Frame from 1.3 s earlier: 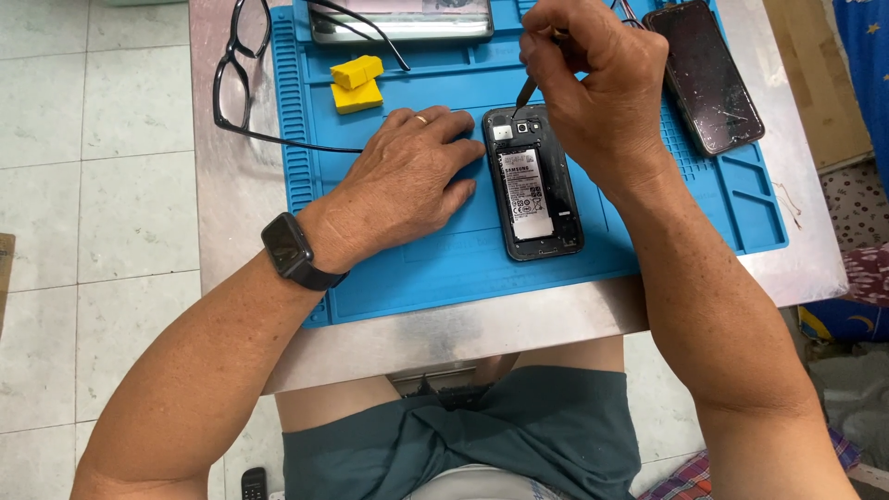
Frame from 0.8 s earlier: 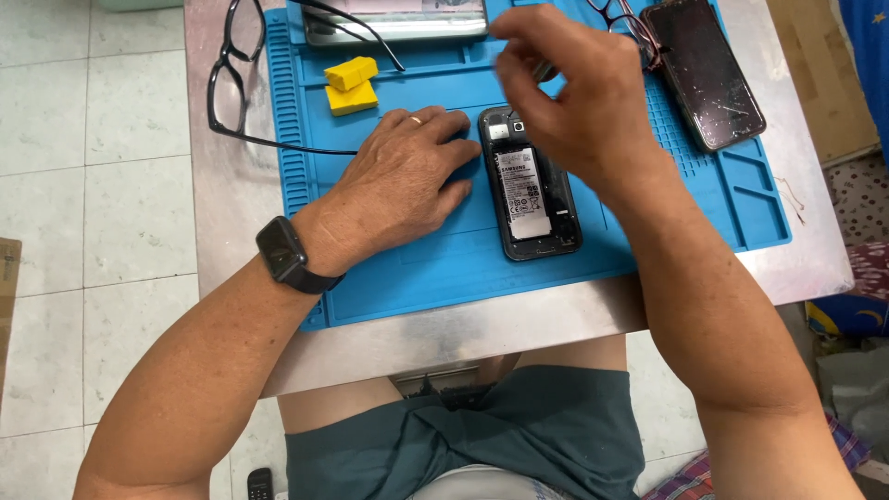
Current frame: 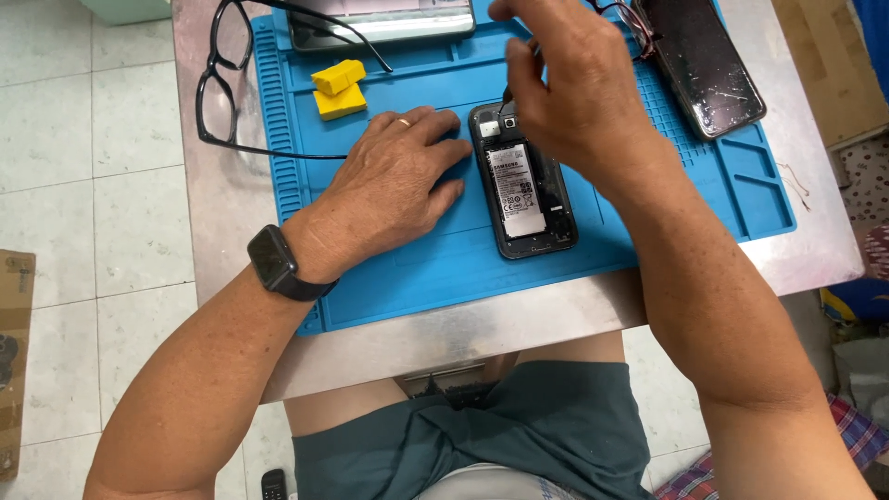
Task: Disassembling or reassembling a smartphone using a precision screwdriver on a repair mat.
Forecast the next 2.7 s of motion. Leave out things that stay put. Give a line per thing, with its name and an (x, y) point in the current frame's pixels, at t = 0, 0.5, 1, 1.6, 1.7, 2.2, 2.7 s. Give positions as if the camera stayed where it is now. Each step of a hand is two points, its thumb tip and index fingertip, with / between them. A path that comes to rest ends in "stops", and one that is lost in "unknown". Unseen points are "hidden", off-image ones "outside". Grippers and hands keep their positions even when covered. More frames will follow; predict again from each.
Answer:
dark precision screwdriver: (528, 69) (533, 66) (532, 65) (539, 52) stops
right hand: (522, 41)/(496, 16) (526, 49)/(491, 4) (511, 44)/(509, 10) (526, 47)/(514, 5) (512, 37)/outside (524, 37)/outside (508, 36)/(548, 42)

